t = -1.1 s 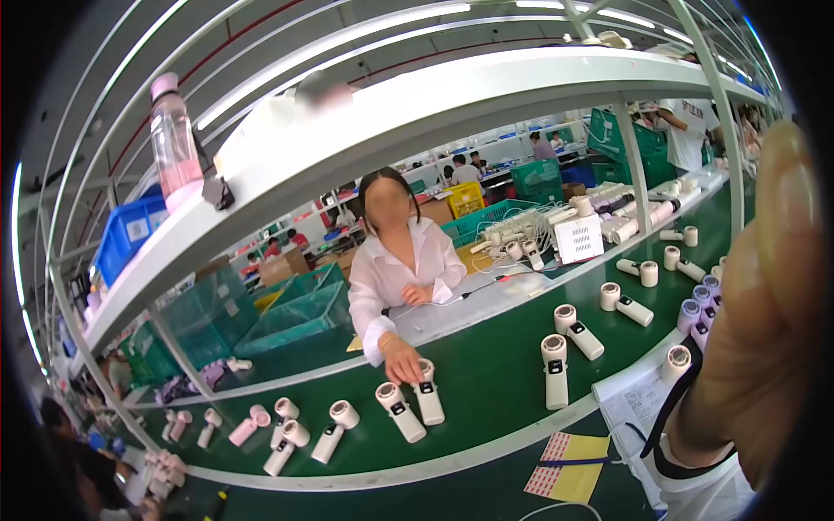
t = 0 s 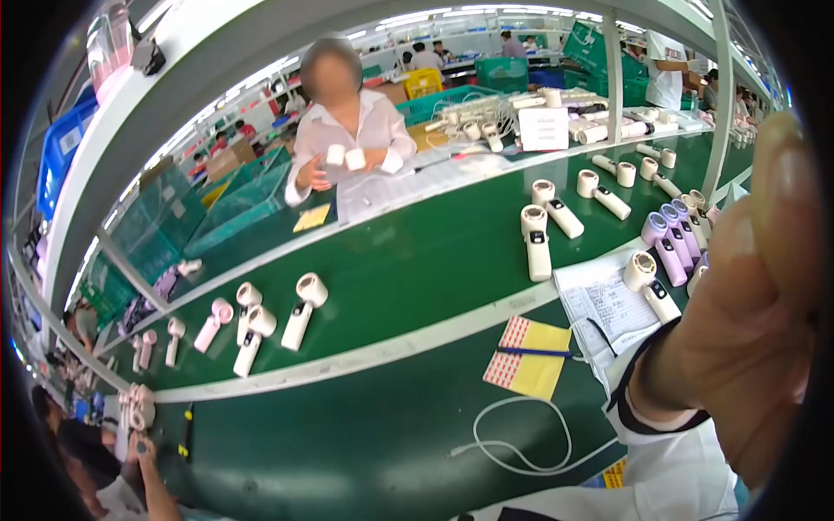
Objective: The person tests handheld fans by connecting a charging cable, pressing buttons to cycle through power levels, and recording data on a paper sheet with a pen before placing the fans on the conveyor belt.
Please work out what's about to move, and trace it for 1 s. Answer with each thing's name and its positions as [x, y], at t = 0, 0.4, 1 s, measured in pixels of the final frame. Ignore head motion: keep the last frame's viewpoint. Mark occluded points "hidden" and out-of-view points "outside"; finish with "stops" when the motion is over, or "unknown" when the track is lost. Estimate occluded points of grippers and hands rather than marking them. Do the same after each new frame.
white handheld fan: [537, 241] [537, 241] [549, 224]

